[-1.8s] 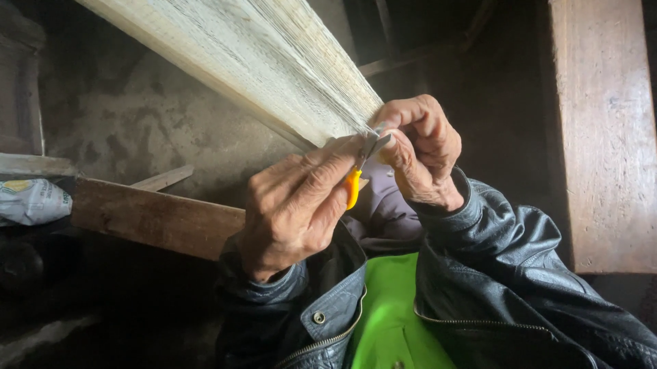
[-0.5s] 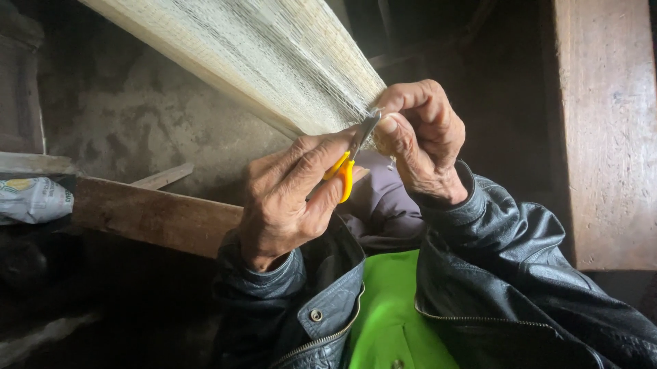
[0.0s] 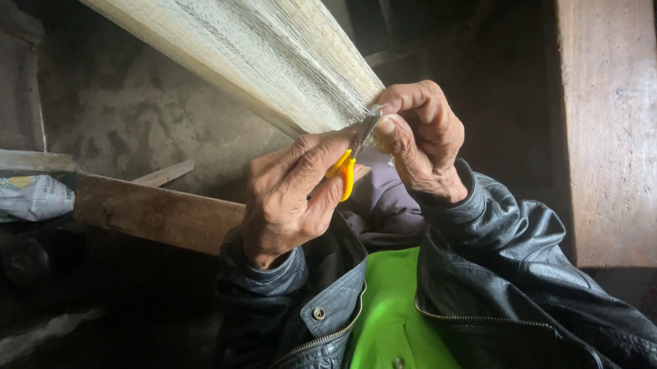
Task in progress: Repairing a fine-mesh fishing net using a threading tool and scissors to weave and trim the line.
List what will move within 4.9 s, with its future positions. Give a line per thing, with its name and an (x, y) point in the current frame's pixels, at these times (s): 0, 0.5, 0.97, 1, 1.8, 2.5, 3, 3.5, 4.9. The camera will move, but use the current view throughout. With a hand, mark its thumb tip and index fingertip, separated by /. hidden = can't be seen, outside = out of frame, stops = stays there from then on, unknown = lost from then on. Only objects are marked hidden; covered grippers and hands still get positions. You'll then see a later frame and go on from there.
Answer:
small yellow-handled scissors: (351, 157) (354, 157) (352, 159) (352, 159) (286, 159) (294, 165) (331, 162) (296, 170) (323, 183)
cream fine-mesh fishing net: (269, 56) (265, 55) (258, 56) (258, 56) (278, 52) (275, 51) (284, 58) (281, 55) (264, 69)
left hand: (347, 158)/(353, 130) (358, 166)/(357, 134) (357, 169)/(358, 136) (358, 169)/(358, 136) (311, 183)/(286, 147) (317, 195)/(274, 157) (356, 170)/(331, 151) (312, 167)/(298, 157) (346, 187)/(331, 177)
right hand: (384, 120)/(384, 112) (381, 122)/(385, 114) (377, 127)/(379, 120) (377, 126)/(379, 119) (422, 102)/(424, 97) (415, 108)/(402, 129) (419, 115)/(415, 122) (417, 111)/(412, 111) (373, 135)/(375, 132)

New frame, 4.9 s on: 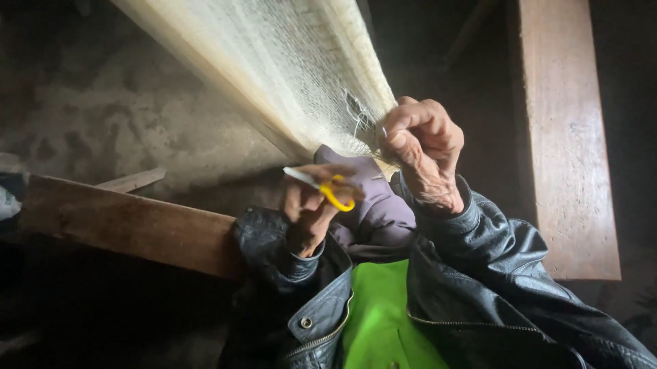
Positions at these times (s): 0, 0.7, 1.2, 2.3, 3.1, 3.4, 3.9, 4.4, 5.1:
small yellow-handled scissors: (322, 188) (358, 199) (344, 184) (206, 234) (215, 261) (219, 249) (229, 172) (301, 50) (304, 79)
cream fine-mesh fishing net: (287, 66) (304, 67) (309, 74) (325, 93) (318, 97) (309, 65) (285, 43) (282, 31) (266, 41)
left hand: (344, 192)/(331, 182) (389, 205)/(383, 202) (339, 186)/(359, 172) (214, 230)/(203, 233) (220, 255)/(209, 258) (227, 240)/(213, 240) (255, 159)/(230, 150) (327, 59)/(294, 43) (330, 84)/(303, 74)
right hand: (389, 137)/(388, 135) (402, 119)/(399, 119) (399, 117)/(398, 119) (413, 112)/(411, 114) (394, 88)/(409, 98) (399, 50)/(414, 45) (372, 86)/(387, 73) (400, 92)/(392, 87) (382, 116)/(362, 112)

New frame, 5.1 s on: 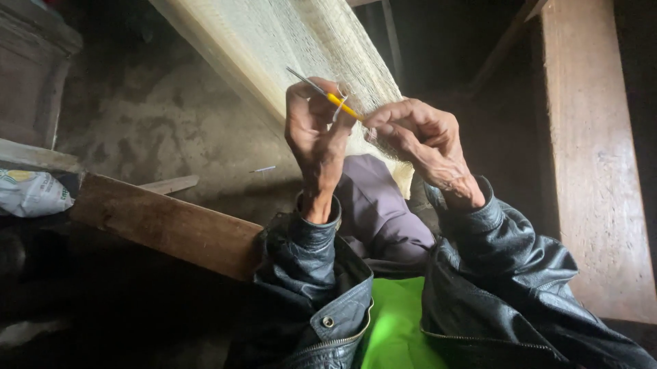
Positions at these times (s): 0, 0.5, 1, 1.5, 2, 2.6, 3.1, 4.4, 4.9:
small yellow-handled scissors: (328, 96) (298, 112) (304, 130) (311, 134) (315, 128) (322, 132) (360, 189) (367, 163) (364, 161)
cream fine-mesh fishing net: (298, 64) (304, 63) (306, 66) (289, 59) (287, 59) (294, 55) (300, 61) (301, 41) (299, 40)
left hand: (351, 102)/(328, 92) (329, 109)/(303, 102) (339, 130)/(311, 122) (346, 141)/(317, 125) (346, 137)/(323, 119) (355, 140)/(325, 127) (375, 220)/(385, 179) (372, 197)/(401, 161) (373, 193)/(397, 155)
right hand: (394, 129)/(378, 125) (386, 122)/(376, 114) (379, 121)/(370, 114) (355, 118)/(347, 97) (353, 103)/(356, 105) (382, 109)/(381, 111) (396, 113)/(391, 111) (398, 124)/(392, 121) (399, 127)/(391, 124)

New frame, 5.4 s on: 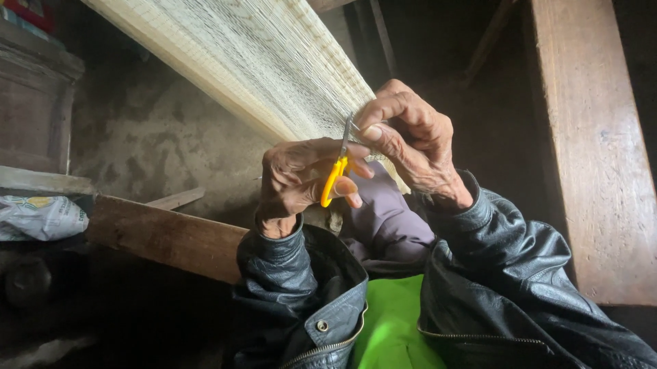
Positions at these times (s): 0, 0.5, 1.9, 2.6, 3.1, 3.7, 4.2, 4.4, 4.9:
small yellow-handled scissors: (340, 163) (340, 159) (339, 156) (325, 188) (359, 183) (360, 179) (359, 174) (358, 170) (354, 170)
left hand: (352, 202)/(367, 155) (347, 195)/(364, 147) (360, 195)/(356, 151) (340, 217)/(349, 168) (370, 213)/(388, 173) (369, 212)/(384, 170) (369, 210)/(381, 169) (366, 211)/(378, 168) (367, 196)/(376, 158)
right hand: (367, 130)/(361, 128) (363, 132)/(356, 130) (363, 131)/(354, 126) (379, 121)/(373, 117) (378, 124)/(373, 121) (381, 124)/(377, 121) (382, 126)/(375, 122) (381, 126)/(373, 126) (378, 129)/(370, 127)

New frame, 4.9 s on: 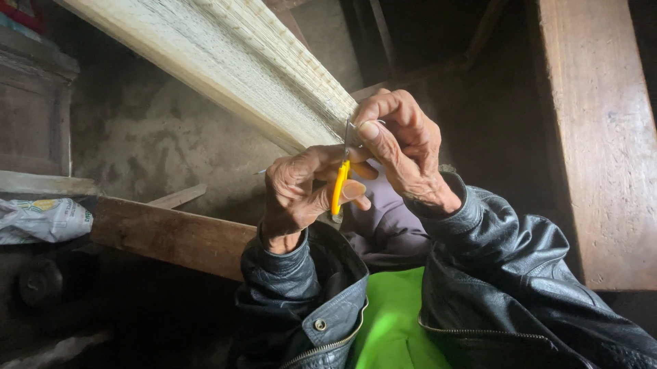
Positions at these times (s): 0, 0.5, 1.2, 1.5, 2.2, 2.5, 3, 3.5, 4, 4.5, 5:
small yellow-handled scissors: (344, 168) (345, 169) (342, 169) (342, 165) (342, 163) (293, 194) (298, 134) (259, 167) (267, 170) (290, 133) (229, 187)
cream fine-mesh fishing net: (244, 64) (246, 68) (242, 65) (242, 64) (243, 61) (247, 63) (257, 63) (259, 73) (270, 74) (261, 78) (281, 92)
left hand: (359, 195)/(366, 155) (357, 204)/(367, 173) (361, 195)/(364, 156) (359, 196)/(366, 159) (353, 194)/(358, 152) (340, 205)/(345, 175) (328, 144)/(293, 126) (294, 155)/(263, 149) (294, 176)/(264, 166) (320, 134)/(288, 126) (260, 181)/(230, 175)
right hand: (367, 125)/(359, 122) (364, 131)/(358, 127) (364, 131)/(357, 128) (364, 132)/(358, 128) (360, 133)/(355, 129) (381, 132)/(374, 128) (373, 116)/(366, 82) (374, 115)/(374, 111) (368, 112)/(368, 104) (357, 134)/(357, 122) (384, 111)/(387, 102)

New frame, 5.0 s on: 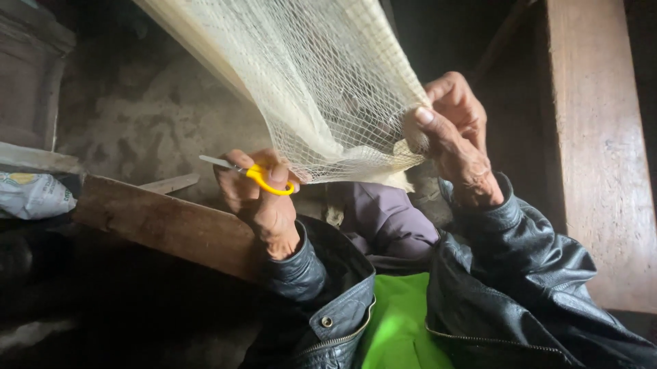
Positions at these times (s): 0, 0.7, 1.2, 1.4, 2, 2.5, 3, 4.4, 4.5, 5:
small yellow-handled scissors: (251, 172) (260, 174) (273, 169) (274, 166) (279, 169) (290, 172) (291, 173) (395, 174) (403, 166) (409, 152)
cream fine-mesh fishing net: (318, 82) (339, 77) (343, 81) (336, 82) (328, 66) (324, 56) (330, 50) (328, 37) (328, 38) (321, 35)
left hand: (283, 170)/(253, 160) (291, 178)/(262, 164) (303, 175)/(275, 162) (306, 168)/(275, 162) (307, 166)/(281, 162) (318, 179)/(291, 169) (320, 179)/(293, 168) (413, 204)/(430, 151) (415, 201)/(436, 144) (421, 189)/(448, 127)
right hand: (419, 112)/(421, 104) (482, 98)/(495, 92) (486, 100)/(496, 90) (466, 111)/(469, 88) (468, 87)/(494, 93) (447, 106)/(464, 106) (459, 92)/(485, 95) (475, 93)/(474, 85) (473, 93)/(468, 82) (465, 101)/(463, 92)

